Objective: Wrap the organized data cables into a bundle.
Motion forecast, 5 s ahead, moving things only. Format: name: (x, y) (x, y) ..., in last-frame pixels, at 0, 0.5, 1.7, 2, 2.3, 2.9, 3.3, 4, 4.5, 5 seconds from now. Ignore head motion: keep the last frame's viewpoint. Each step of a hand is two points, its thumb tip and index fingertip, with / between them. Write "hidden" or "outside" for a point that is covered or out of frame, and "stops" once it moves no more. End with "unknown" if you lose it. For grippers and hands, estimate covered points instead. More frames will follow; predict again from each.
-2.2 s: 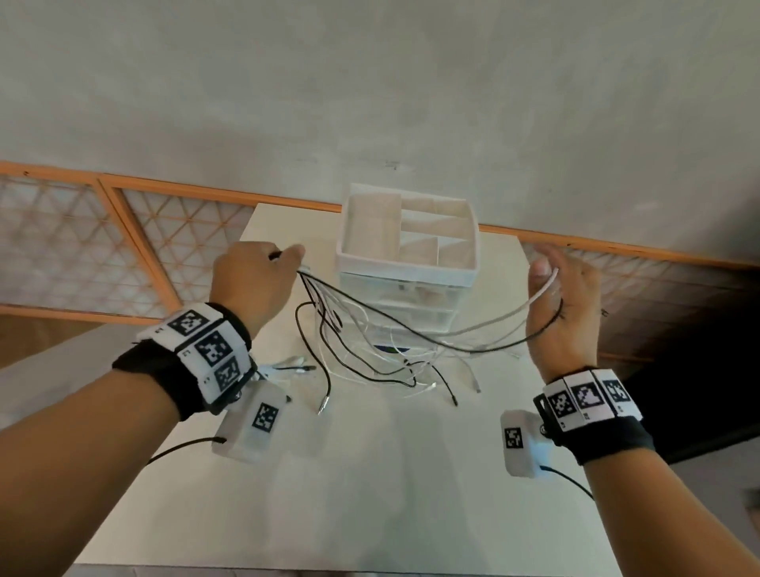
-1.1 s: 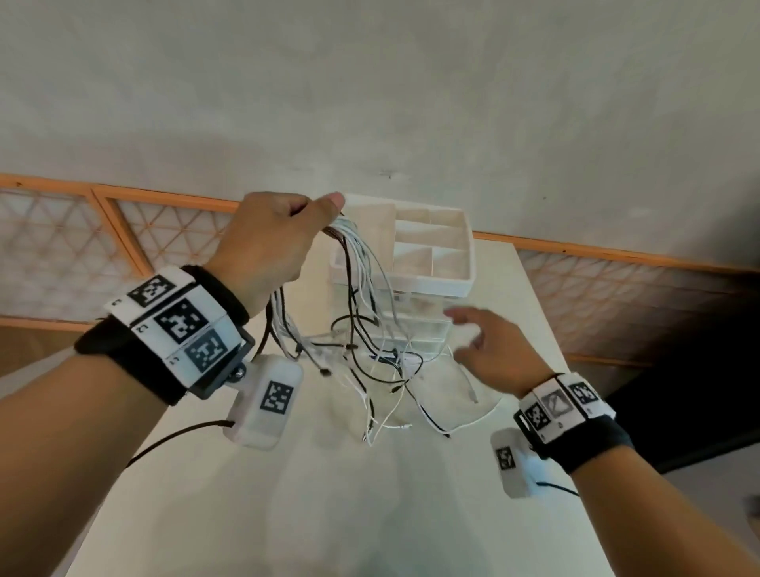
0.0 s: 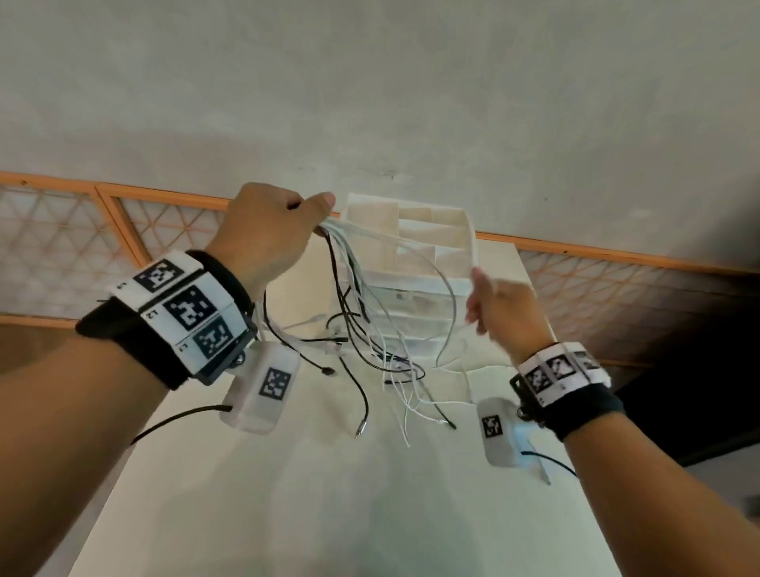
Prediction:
bunch of black and white data cables: (356, 303) (334, 301) (363, 302) (363, 296) (349, 323) (353, 326) (348, 307) (394, 280) (397, 260) (395, 281)
left hand: (330, 183)/(305, 232) (306, 193)/(273, 233) (352, 182)/(310, 227) (346, 170)/(305, 218) (339, 224)/(302, 269) (339, 230)/(307, 270) (318, 206)/(288, 255) (387, 190)/(336, 234) (341, 175)/(302, 227) (352, 183)/(314, 233)
right hand: (468, 274)/(464, 316) (529, 304)/(518, 320) (386, 325)/(385, 321) (406, 337)/(419, 371) (503, 249)/(476, 269) (531, 266)/(513, 280) (515, 313)/(512, 299) (387, 316)/(407, 340) (483, 329)/(480, 317) (466, 357)/(479, 375)

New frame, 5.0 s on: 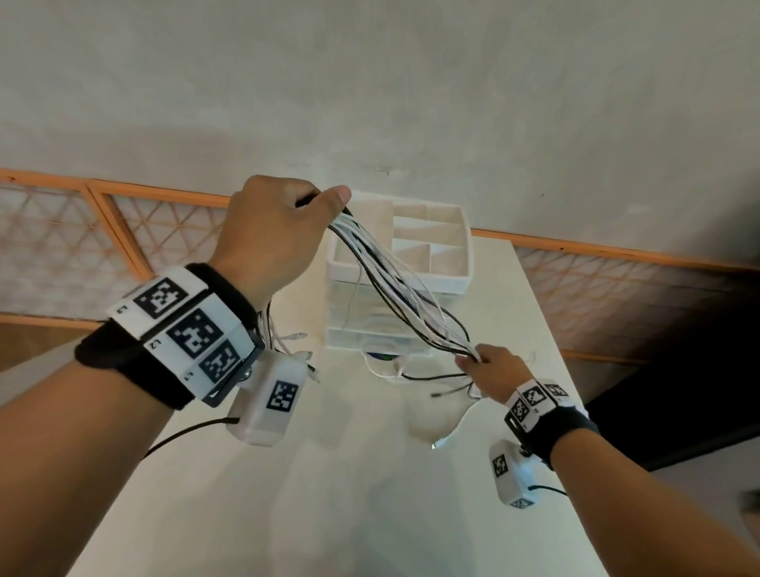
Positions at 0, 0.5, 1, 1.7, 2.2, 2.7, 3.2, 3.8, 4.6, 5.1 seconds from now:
bunch of black and white data cables: (389, 280) (375, 265) (369, 272) (350, 262) (339, 249) (370, 268) (357, 256) (354, 266) (350, 247) (346, 277)
left hand: (343, 180)/(305, 232) (307, 142)/(274, 207) (331, 153)/(286, 202) (301, 129)/(265, 196) (293, 115)/(277, 180) (357, 160)/(315, 220) (311, 129)/(275, 190) (328, 143)/(272, 198) (303, 117)/(250, 182) (304, 171)/(267, 223)
right hand: (462, 356)/(474, 374) (499, 379)/(504, 391) (481, 378)/(496, 355) (410, 374)/(414, 384) (465, 450)/(461, 421) (392, 322)/(400, 339) (480, 345)/(490, 351) (412, 332)/(406, 336) (454, 362)/(460, 374) (537, 316)/(531, 310)

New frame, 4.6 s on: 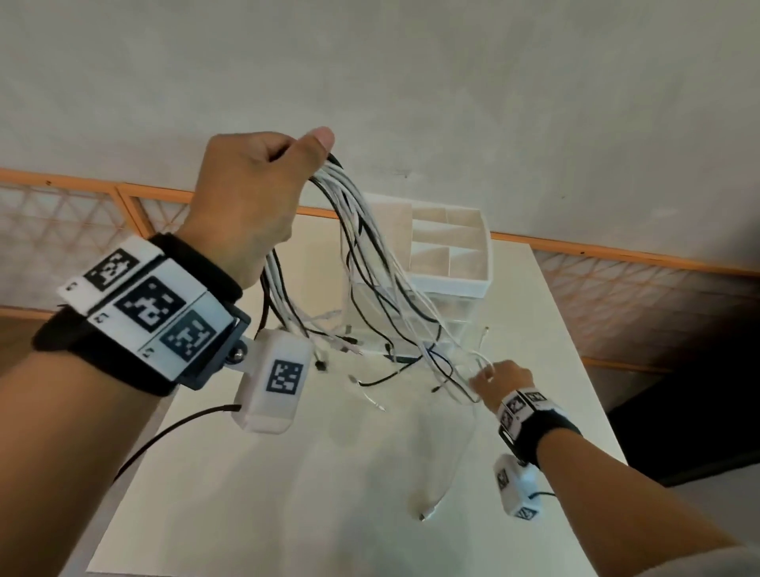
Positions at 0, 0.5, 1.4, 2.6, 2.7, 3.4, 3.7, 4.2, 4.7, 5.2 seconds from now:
bunch of black and white data cables: (370, 250) (366, 280) (449, 290) (456, 382) (456, 389) (414, 387) (415, 376) (417, 376) (414, 380) (414, 384)
left hand: (331, 123)/(278, 187) (329, 175)/(293, 226) (415, 272)/(380, 313) (359, 339)/(347, 360) (373, 359)/(361, 364) (372, 392)/(359, 402) (390, 376)/(382, 371) (378, 308)/(393, 345) (397, 328)/(391, 359) (366, 329)/(366, 347)
right hand: (472, 366)/(478, 378) (558, 321)/(552, 315) (485, 295)/(499, 316) (524, 409)/(516, 369) (522, 391)/(515, 351) (403, 396)/(398, 371) (412, 383)/(392, 382) (391, 385)/(388, 374) (390, 376)/(397, 380) (392, 393)/(423, 416)

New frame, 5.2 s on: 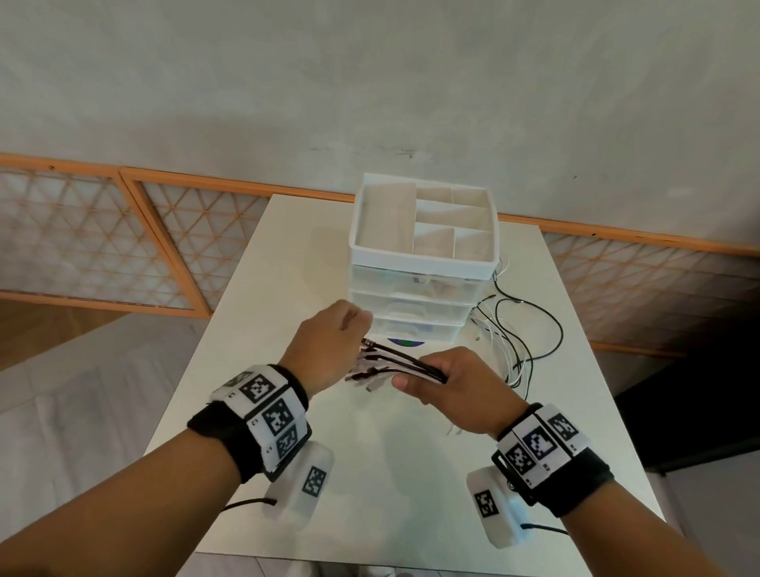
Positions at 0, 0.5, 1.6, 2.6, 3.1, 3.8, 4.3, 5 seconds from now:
bunch of black and white data cables: (416, 366) (430, 340) (379, 302) (396, 344) (357, 313) (352, 311) (382, 327) (395, 339)
left hand: (368, 311)/(368, 329) (424, 301)/(401, 356) (431, 272)/(412, 310) (418, 370)/(395, 382) (380, 318)/(369, 338) (386, 283)/(379, 295) (421, 322)/(406, 353) (418, 357)/(403, 357)
right hand: (394, 376)/(425, 399) (405, 342)/(415, 358) (401, 331)/(386, 346) (421, 340)/(437, 348) (431, 326)/(434, 340) (392, 349)/(382, 306) (415, 330)/(458, 355) (414, 307)/(429, 335)

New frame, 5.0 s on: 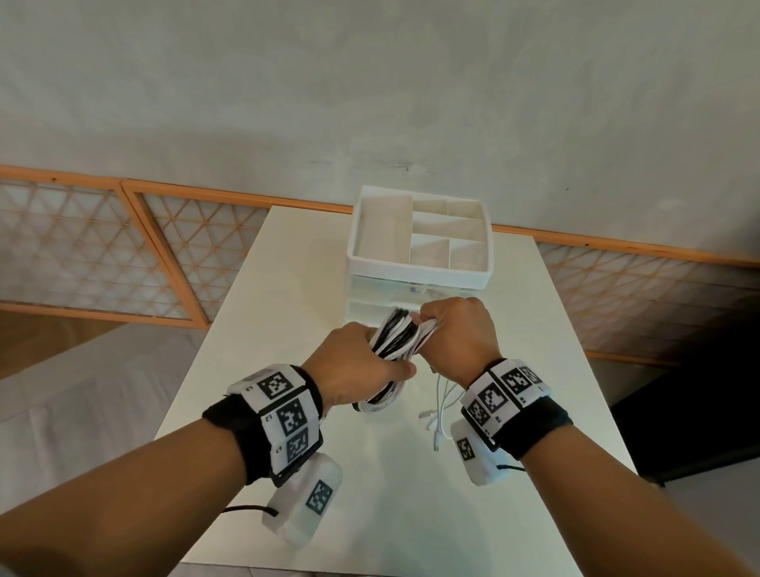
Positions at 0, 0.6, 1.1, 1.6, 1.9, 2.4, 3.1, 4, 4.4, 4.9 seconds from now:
bunch of black and white data cables: (392, 347) (354, 330) (340, 308) (341, 306) (383, 339) (367, 326) (362, 320) (360, 321) (371, 325) (368, 318)
left hand: (415, 365)/(400, 364) (392, 303)/(378, 329) (380, 281)/(370, 296) (379, 294)/(376, 295) (406, 360)/(401, 357) (386, 344)/(390, 333) (400, 303)/(398, 318) (387, 303)/(406, 310) (410, 304)/(418, 326) (416, 308)/(414, 316)
right hand: (410, 316)/(426, 343) (413, 299)/(407, 305) (370, 335)/(355, 312) (386, 365)/(383, 371) (403, 355)/(387, 324) (407, 321)/(413, 321) (407, 302)/(399, 318) (396, 305)/(379, 297) (397, 314)/(389, 316) (399, 324)/(383, 321)

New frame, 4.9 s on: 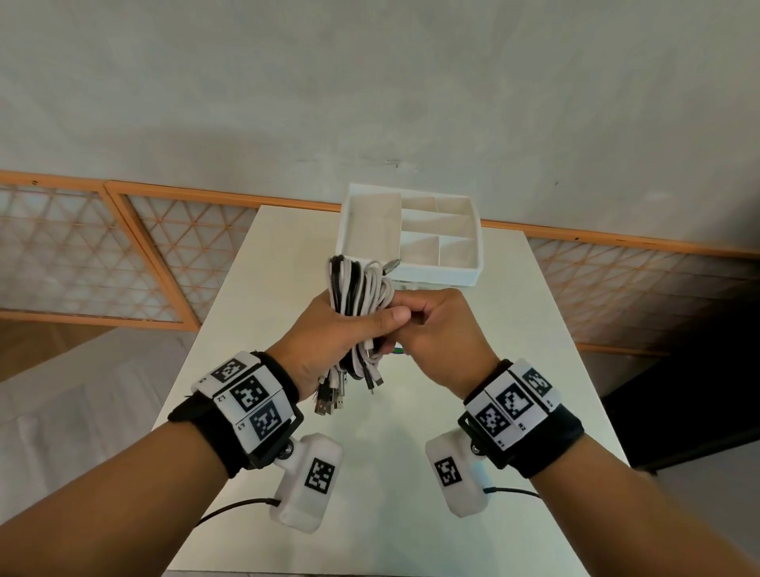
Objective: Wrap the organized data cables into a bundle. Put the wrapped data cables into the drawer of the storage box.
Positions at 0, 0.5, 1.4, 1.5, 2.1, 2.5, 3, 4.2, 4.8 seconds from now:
bunch of black and white data cables: (356, 319) (361, 319) (357, 323) (360, 323) (368, 305) (374, 311) (373, 309) (371, 340) (430, 325)
left hand: (404, 308)/(403, 316) (408, 308)/(406, 315) (390, 309)/(403, 308) (395, 312)/(407, 307) (392, 303)/(405, 306) (405, 323)/(416, 316) (411, 308)/(415, 306) (389, 358)/(391, 354) (387, 321)/(390, 321)
right hand: (388, 324)/(371, 321) (385, 333)/(387, 343) (397, 287)/(383, 264) (393, 291)/(386, 275) (360, 327)/(399, 244) (363, 353)/(436, 221) (361, 346)/(389, 230) (348, 386)/(377, 288) (421, 350)/(427, 292)

